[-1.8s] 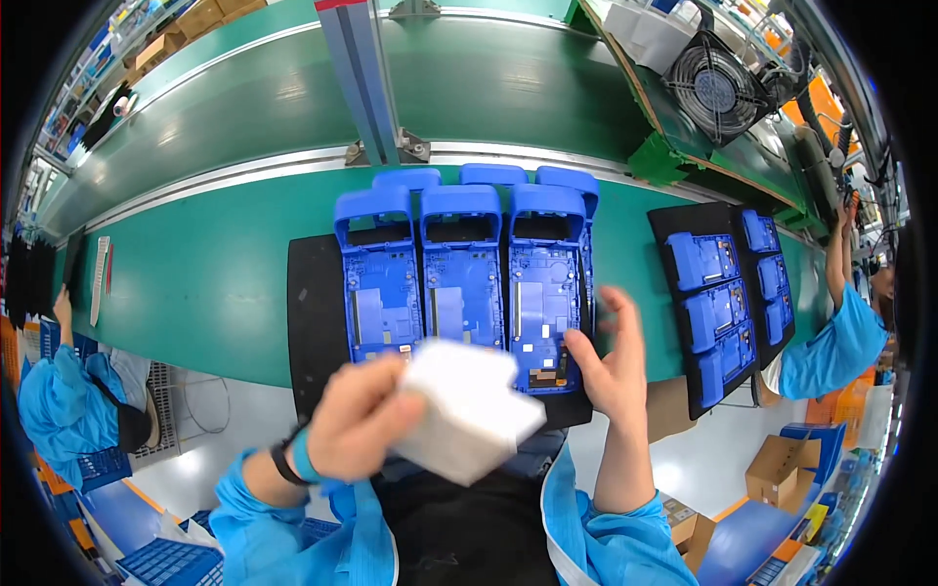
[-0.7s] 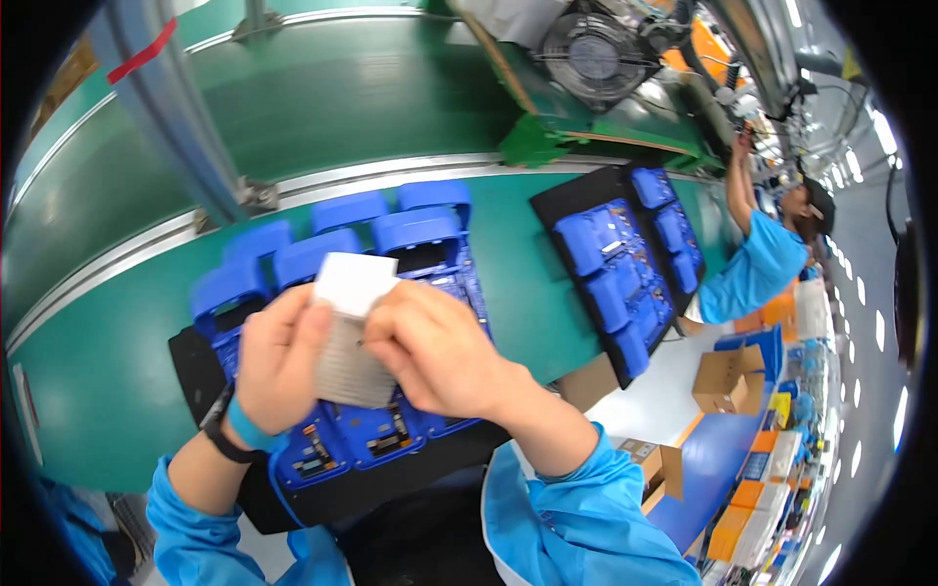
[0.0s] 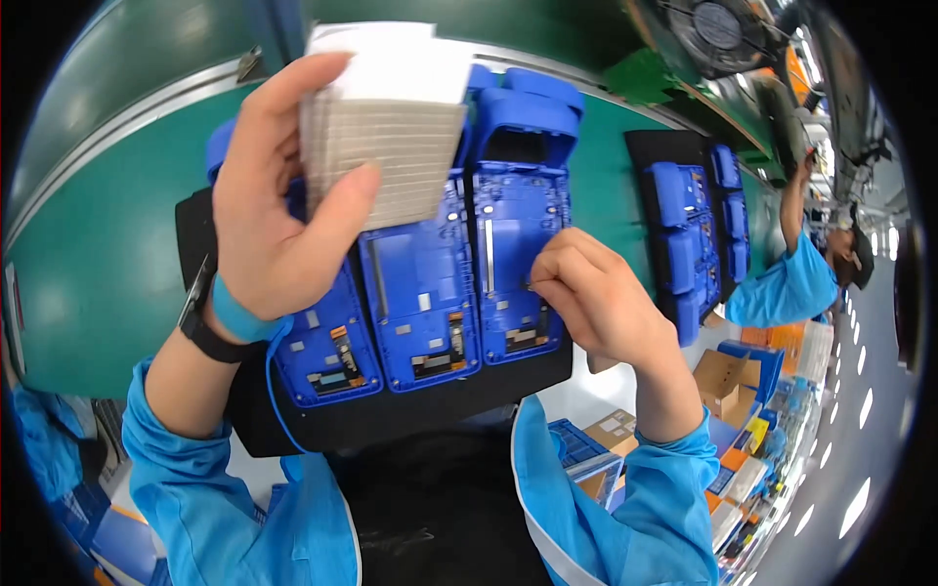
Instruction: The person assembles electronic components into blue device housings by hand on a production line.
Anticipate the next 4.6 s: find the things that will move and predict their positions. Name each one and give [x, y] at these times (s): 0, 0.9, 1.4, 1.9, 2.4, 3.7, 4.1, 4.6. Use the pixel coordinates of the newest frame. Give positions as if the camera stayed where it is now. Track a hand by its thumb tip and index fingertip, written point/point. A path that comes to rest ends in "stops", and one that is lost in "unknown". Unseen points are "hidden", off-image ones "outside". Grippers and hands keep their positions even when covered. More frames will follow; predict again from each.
stack of white backing sheets with grey foam pads: [388, 129] [394, 169] [403, 178] [424, 177] [439, 170] [311, 95] [319, 100] [339, 97]
left hand: [354, 171]/[336, 57] [367, 188]/[344, 95] [350, 204]/[336, 118] [332, 213]/[324, 139] [413, 217]/[429, 118] [293, 113]/[277, 37] [311, 107]/[283, 49] [332, 108]/[305, 44]
right hand: [543, 288]/[543, 282] [529, 309]/[521, 295] [550, 307]/[551, 300] [547, 315]/[546, 308] [550, 282]/[553, 271] [449, 318]/[440, 309] stops

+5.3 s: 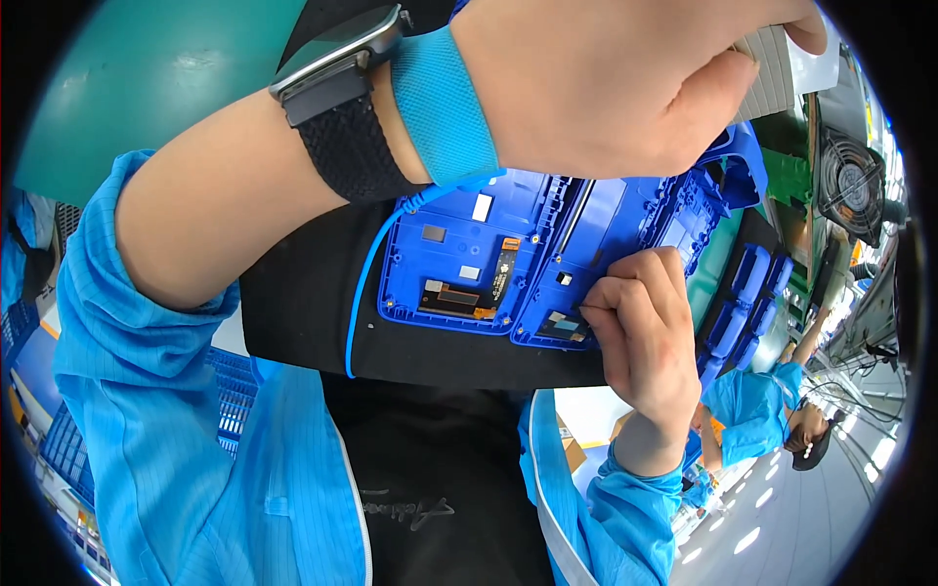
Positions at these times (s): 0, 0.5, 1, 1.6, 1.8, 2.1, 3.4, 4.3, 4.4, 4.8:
stack of white backing sheets with grey foam pads: [774, 70] [768, 67] [782, 113] [750, 127] [747, 129] [750, 71] hidden hidden hidden hidden
left hand: [699, 27]/outside [682, 34]/outside [723, 130]/[801, 104] [697, 136]/[771, 91] [694, 138]/[770, 95] [711, 84]/[754, 24] unknown
right hand: [592, 307]/[600, 299] [582, 309]/[590, 297] [735, 267]/[749, 264] [745, 191]/[761, 193] [738, 185]/[756, 188] [749, 217]/[757, 226] [488, 247]/[487, 234] [525, 269]/[526, 259] [528, 272]/[528, 262] [520, 276]/[519, 265]

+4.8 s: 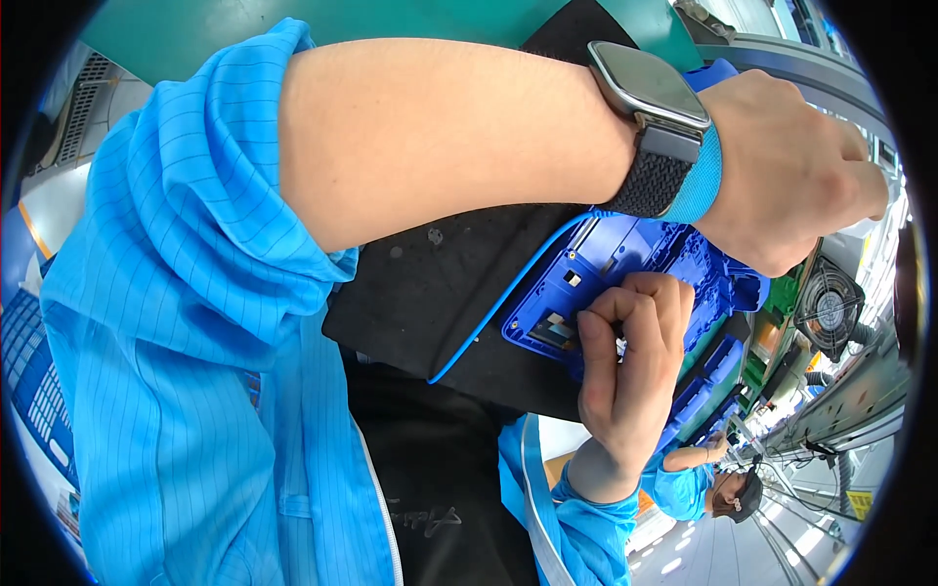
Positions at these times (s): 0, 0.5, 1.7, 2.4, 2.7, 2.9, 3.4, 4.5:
stack of white backing sheets with grey foam pads: hidden [872, 197] [344, 90] [430, 225] [415, 270] [482, 356] [569, 468] [689, 229]
black tray with three blue housings: [608, 270] [608, 270] [608, 270] [608, 270] [618, 287] [639, 347] [709, 356] [709, 356]
black tray with three blue housings: [709, 374] [709, 374] [666, 362] [708, 396] stops
left hand: [794, 215]/[827, 210] [806, 213]/[843, 208] [320, 37]/outside [437, 221]/[453, 156] [414, 282]/[430, 209] [477, 366]/[500, 323] [569, 469]/[580, 446] [678, 233]/[694, 204]
right hand: [585, 317]/[596, 310] [587, 317]/[612, 306] [623, 426]/[621, 410] [644, 406]/[632, 395] [602, 375]/[607, 371] [625, 415]/[628, 409] [636, 441]/[638, 421] [654, 432]/[655, 431]

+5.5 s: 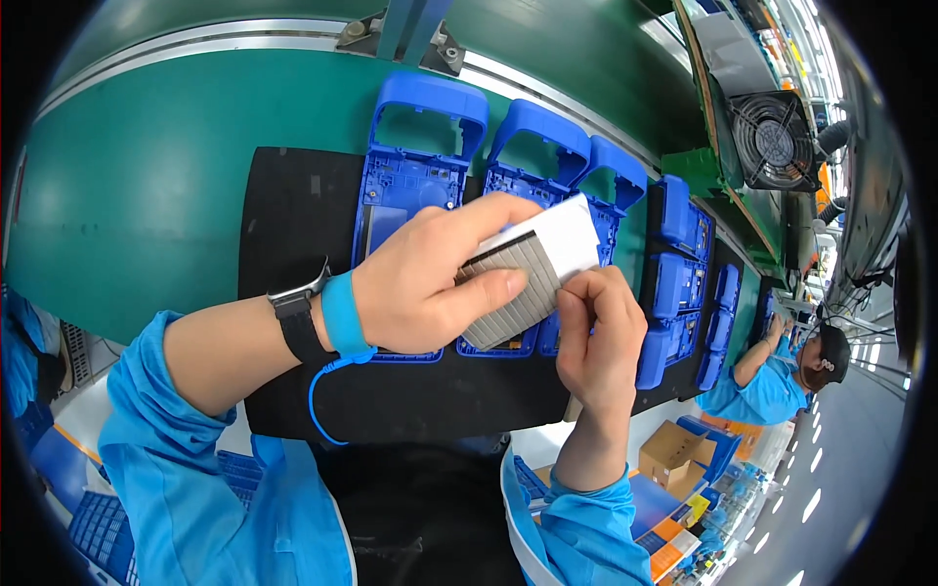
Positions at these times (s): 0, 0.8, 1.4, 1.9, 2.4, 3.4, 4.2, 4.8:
stack of white backing sheets with grey foam pads: [528, 271] [507, 175] [507, 183] [489, 194] [493, 193] [538, 221] [458, 137] [462, 143]
left hand: [516, 281]/[540, 227] [494, 170]/[499, 123] [502, 168]/[507, 128] [500, 207]/[529, 150] [506, 206]/[533, 146] [521, 236]/[531, 181] [468, 136]/[482, 67] [473, 131]/[472, 76]
right hand: [560, 293]/[570, 295] [582, 308]/[584, 304] [585, 308]/[587, 303] [593, 321]/[594, 319] [595, 323]/[596, 319] [572, 232]/[575, 228] [519, 304]/[514, 297] [523, 303]/[517, 294]

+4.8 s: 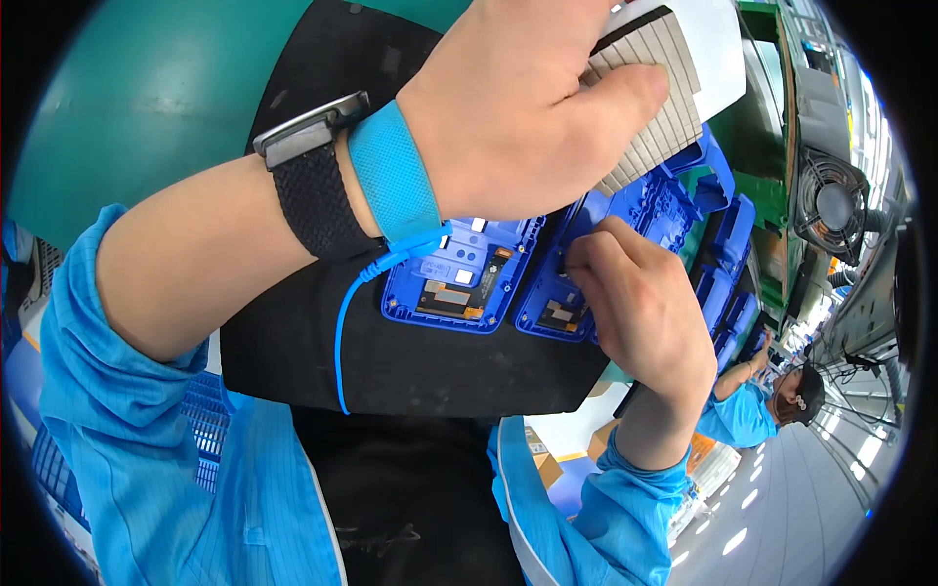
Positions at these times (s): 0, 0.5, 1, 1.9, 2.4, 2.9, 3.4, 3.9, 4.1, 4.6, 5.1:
stack of white backing sheets with grey foam pads: [663, 91] [664, 94] [672, 101] [680, 108] [693, 105] [680, 173] [680, 43] [684, 11] [687, 13] [695, 18] [687, 20]
left hand: [685, 86]/[710, 32] [684, 80]/[692, 28] [680, 78]/[671, 42] [674, 82]/[669, 49] [668, 107]/[669, 59] [674, 194]/[695, 130] [681, 11]/outside outside outside [671, 0]/outside [670, 5]/outside

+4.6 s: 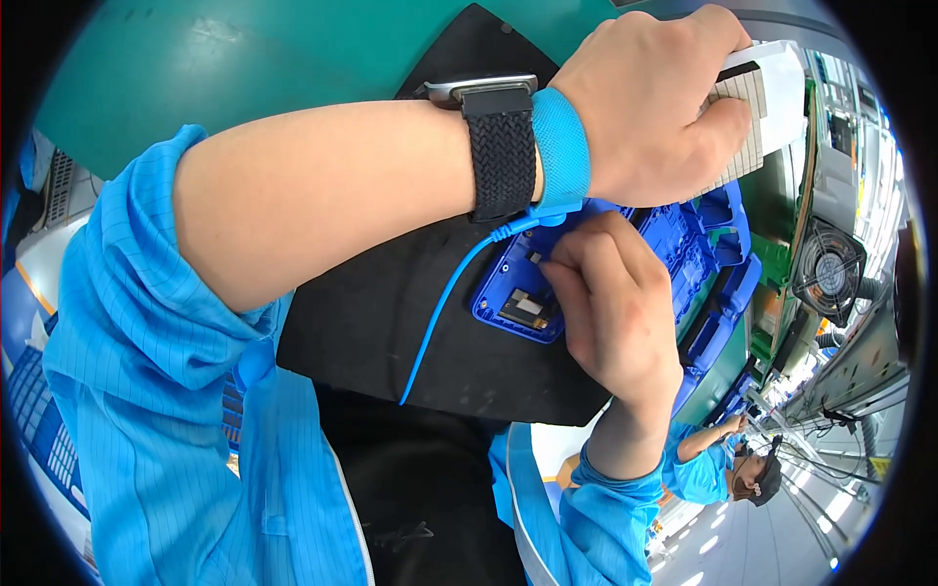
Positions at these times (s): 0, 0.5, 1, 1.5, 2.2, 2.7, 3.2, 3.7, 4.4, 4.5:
stack of white backing sheets with grey foam pads: [753, 114] [747, 114] [749, 116] [750, 114] [751, 114] [753, 111] [758, 112] [751, 108] [352, 104] [322, 164]
black tray with three blue housings: [554, 281] [554, 281] [554, 281] [554, 281] [554, 281] [554, 281] [554, 281] [554, 281] [491, 230] [489, 221]
left hand: [740, 97]/[720, 53] [739, 101]/[718, 61] [743, 104]/[724, 63] [704, 101]/[691, 71] [741, 104]/[721, 68] [742, 103]/[718, 69] [747, 103]/[724, 64] [739, 103]/[717, 67] [283, 79]/[336, 26] [248, 153]/[305, 77]
right hand: [554, 268]/[565, 259] [557, 290]/[563, 286] [550, 293]/[558, 282] [559, 291]/[567, 286] [564, 293]/[567, 286] [557, 300]/[561, 292] [568, 296]/[572, 287] [554, 296]/[559, 280] [491, 412]/[483, 393] [506, 392]/[493, 374]

